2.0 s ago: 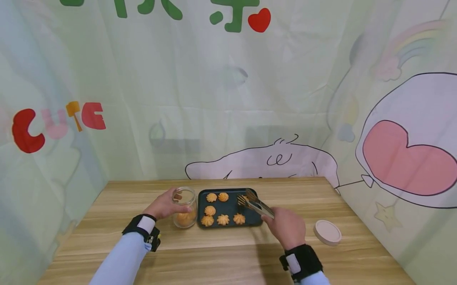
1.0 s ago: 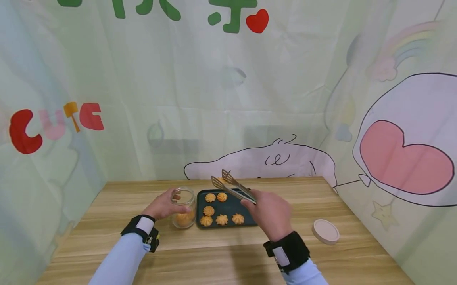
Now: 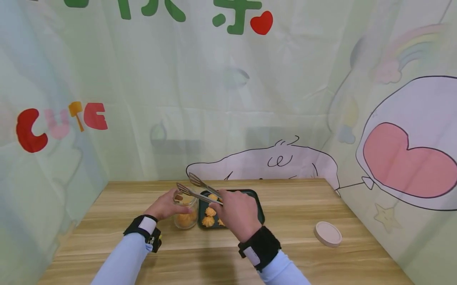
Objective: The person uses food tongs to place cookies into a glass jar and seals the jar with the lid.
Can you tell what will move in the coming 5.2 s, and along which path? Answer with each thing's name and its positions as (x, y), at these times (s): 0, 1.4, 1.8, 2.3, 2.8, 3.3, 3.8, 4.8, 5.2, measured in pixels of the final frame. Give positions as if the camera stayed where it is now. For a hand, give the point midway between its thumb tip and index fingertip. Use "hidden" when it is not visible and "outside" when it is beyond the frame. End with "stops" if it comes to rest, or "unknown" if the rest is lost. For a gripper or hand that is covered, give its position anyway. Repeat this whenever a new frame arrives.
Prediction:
metal food tongs: (203, 193) (229, 200) (238, 206) (250, 215) (253, 220) (253, 216) stops
golden swirl cookie: (240, 220) (240, 220) (240, 220) (240, 220) (240, 220) (241, 211) stops
right hand: (221, 200) (245, 213) (254, 216) (264, 227) (267, 230) (265, 225) (265, 224) (266, 223) (267, 221)

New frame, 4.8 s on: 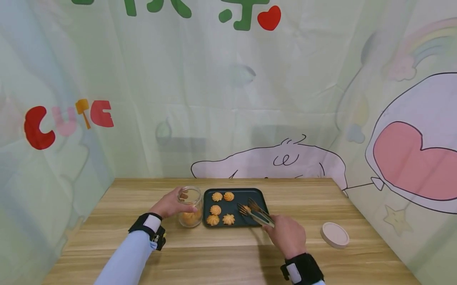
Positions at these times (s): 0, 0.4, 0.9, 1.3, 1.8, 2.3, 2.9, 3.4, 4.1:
metal food tongs: (258, 215) (258, 213) (257, 214) (255, 213) (256, 213) (257, 206) (252, 198) (241, 192) (218, 187)
golden swirl cookie: (246, 210) (246, 208) (245, 210) (244, 210) (244, 208) (243, 201) (239, 192) (227, 184) (203, 179)
right hand: (271, 223) (272, 221) (270, 222) (268, 223) (269, 220) (269, 214) (266, 207) (256, 201) (233, 195)

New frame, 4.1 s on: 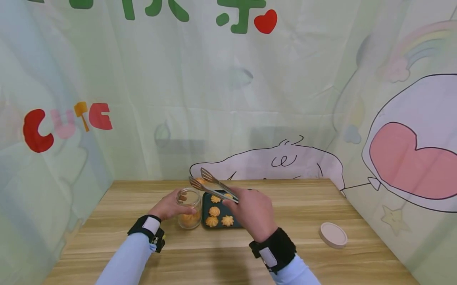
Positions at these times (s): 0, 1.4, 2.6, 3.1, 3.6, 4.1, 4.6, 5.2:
metal food tongs: (216, 188) (223, 193) (241, 220) (244, 219) (243, 219) (244, 220) (245, 219) (246, 216)
golden swirl cookie: (228, 221) (228, 221) (228, 221) (232, 215) (232, 214) (233, 214) (233, 214) (233, 209)
right hand: (231, 196) (238, 200) (258, 230) (258, 226) (258, 227) (258, 227) (259, 226) (260, 223)

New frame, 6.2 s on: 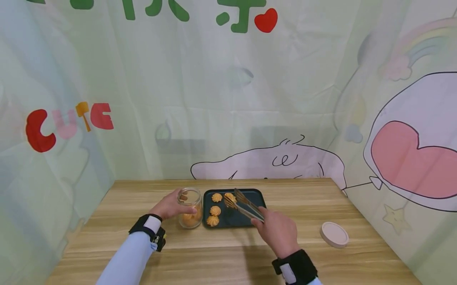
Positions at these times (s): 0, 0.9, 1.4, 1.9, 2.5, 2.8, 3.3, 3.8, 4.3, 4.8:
metal food tongs: (246, 207) (237, 195) (228, 191) (216, 189) (202, 193) (203, 194) (211, 191) (221, 191) (229, 202) (227, 211)
golden swirl cookie: (231, 199) (222, 186) (212, 182) (200, 181) (187, 186) hidden hidden hidden hidden hidden
right hand: (261, 215) (252, 203) (243, 199) (232, 197) (219, 201) (220, 200) (227, 198) (237, 198) (244, 212) (242, 222)

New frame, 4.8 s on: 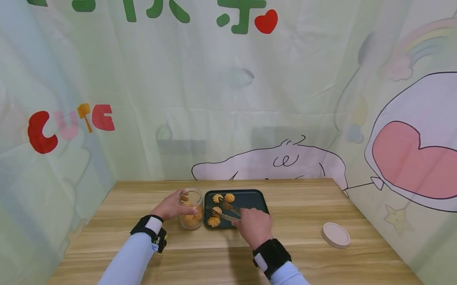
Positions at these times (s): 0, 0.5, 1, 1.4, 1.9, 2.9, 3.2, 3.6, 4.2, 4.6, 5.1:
metal food tongs: (228, 211) (233, 210) (240, 213) (239, 213) (243, 212) (244, 206) (244, 203) (241, 198) (230, 190) (221, 189) (211, 191)
golden swirl cookie: (216, 211) (222, 208) (230, 207) (230, 207) (233, 205) (233, 197) (232, 193) (228, 189) (216, 179) (205, 179) (194, 182)
golden swirl cookie: (214, 221) (222, 219) (230, 219) stops
right hand: (243, 223) (246, 223) (255, 224) (255, 223) (258, 220) (259, 215) (258, 212) (256, 208) (245, 201) (237, 199) (227, 201)

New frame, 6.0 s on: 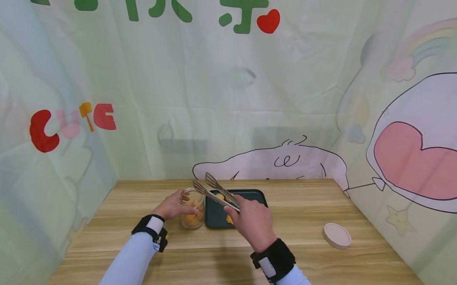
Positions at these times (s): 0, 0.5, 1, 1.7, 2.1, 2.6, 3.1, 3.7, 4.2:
metal food tongs: (218, 194) (236, 200) (245, 212) (243, 221) (243, 220) (243, 219) (244, 221) (245, 219) (247, 216)
golden swirl cookie: (230, 219) (230, 219) (230, 219) (230, 219) (232, 215) (232, 215) (232, 214) (233, 210) (233, 206)
right hand: (235, 203) (252, 210) (260, 220) (258, 232) (259, 229) (258, 230) (258, 231) (260, 228) (261, 224)

